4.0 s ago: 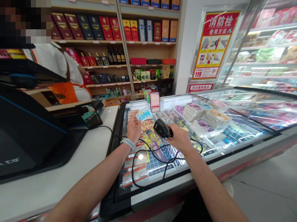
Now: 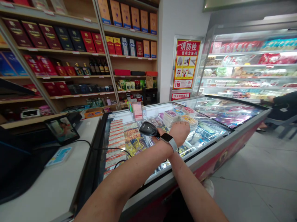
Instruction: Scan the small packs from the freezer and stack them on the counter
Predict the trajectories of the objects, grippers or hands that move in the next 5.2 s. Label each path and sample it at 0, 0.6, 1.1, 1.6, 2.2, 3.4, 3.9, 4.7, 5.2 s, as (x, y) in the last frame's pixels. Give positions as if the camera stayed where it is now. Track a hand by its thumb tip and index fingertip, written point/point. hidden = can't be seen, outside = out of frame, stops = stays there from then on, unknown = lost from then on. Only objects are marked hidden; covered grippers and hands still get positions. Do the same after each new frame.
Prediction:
black corded barcode scanner: (148, 129) (156, 133) (148, 116) (148, 120) (148, 120) (146, 122) stops
small pack with purple label: hidden (160, 122) (128, 123) (127, 124) (129, 127) (123, 125) (120, 124) stops
right hand: (173, 125)/(169, 126) (153, 136)/(152, 131) (150, 122)/(151, 119) (151, 126)/(151, 121) (150, 126)/(151, 122) (149, 129)/(149, 123) (148, 131)/(147, 128) stops

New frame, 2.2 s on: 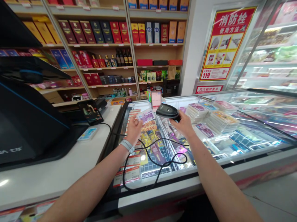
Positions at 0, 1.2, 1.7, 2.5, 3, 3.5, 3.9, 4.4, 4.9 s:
black corded barcode scanner: (168, 112) (165, 114) (164, 116) (164, 116) (164, 116) (164, 116) (165, 116) (163, 117) (163, 119)
small pack with purple label: (146, 117) (140, 114) (137, 112) (137, 112) (137, 112) (137, 112) (137, 112) (134, 113) hidden
left hand: (144, 120)/(139, 116) (142, 123)/(134, 111) (139, 120)/(131, 109) (139, 120)/(130, 109) (139, 120)/(130, 109) (139, 120)/(130, 109) (139, 120)/(131, 109) (137, 120)/(128, 110) unknown
right hand: (170, 119)/(171, 115) (168, 122)/(168, 115) (167, 124)/(166, 120) (168, 124)/(166, 119) (167, 123)/(166, 118) (168, 123)/(166, 119) (168, 123)/(166, 118) (167, 125)/(165, 119) (167, 126)/(164, 120)

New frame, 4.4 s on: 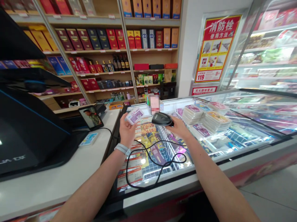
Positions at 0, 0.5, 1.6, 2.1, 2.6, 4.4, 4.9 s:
small pack with purple label: (135, 117) hidden hidden (90, 137) stops

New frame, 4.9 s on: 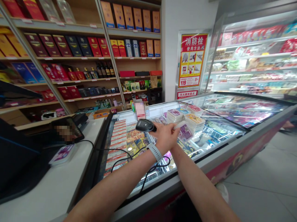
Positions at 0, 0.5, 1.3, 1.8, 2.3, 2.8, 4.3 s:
small pack with purple label: hidden (166, 137) (136, 138) (130, 134) (126, 131) (122, 127) (121, 127)

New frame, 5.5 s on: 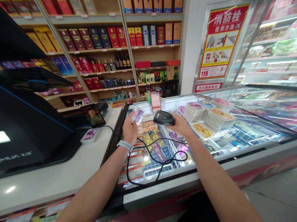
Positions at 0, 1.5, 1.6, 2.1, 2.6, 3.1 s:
small pack with purple label: (137, 116) (120, 118) (108, 120) (89, 132) (90, 132) (86, 134)
left hand: (135, 122)/(134, 112) (117, 123)/(117, 116) (106, 124)/(106, 117) (83, 136)/(90, 130) (85, 138)/(93, 133) (108, 134)/(111, 126)

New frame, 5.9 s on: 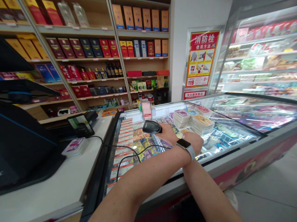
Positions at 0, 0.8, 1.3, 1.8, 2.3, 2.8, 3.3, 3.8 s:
small pack with yellow label: hidden (216, 145) (163, 144) (142, 135) stops
left hand: (207, 147)/(205, 138) (207, 145)/(213, 138) (159, 148)/(163, 143) (138, 138)/(140, 130) (137, 140)/(140, 133) (135, 143)/(140, 133) stops
right hand: (156, 133)/(155, 130) (156, 131)/(156, 127) (158, 131)/(156, 126) stops

